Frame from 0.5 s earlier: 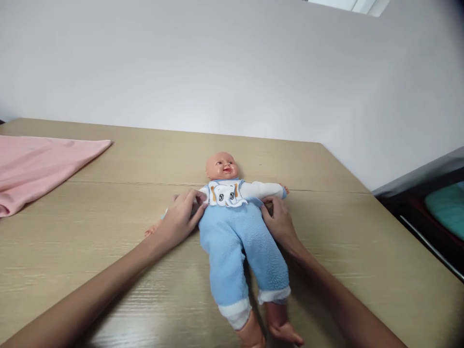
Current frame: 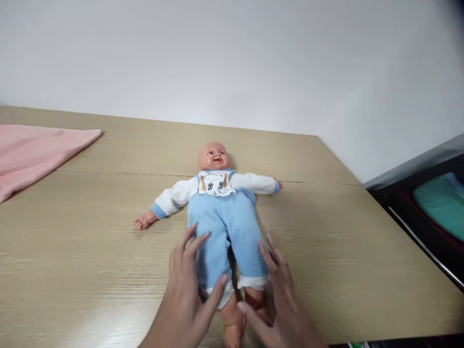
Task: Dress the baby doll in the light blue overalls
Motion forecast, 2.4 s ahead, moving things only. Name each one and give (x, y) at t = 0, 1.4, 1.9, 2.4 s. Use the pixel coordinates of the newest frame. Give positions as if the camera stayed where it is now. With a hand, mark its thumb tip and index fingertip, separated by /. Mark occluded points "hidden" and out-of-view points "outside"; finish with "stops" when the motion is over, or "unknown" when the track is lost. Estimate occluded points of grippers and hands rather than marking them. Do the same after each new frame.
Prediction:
left hand: (218, 272)/(208, 237) (170, 323)/(187, 293) unknown
right hand: (248, 293)/(261, 247) (258, 305)/(254, 292) (298, 260)/(295, 250) (263, 201)/(264, 183)

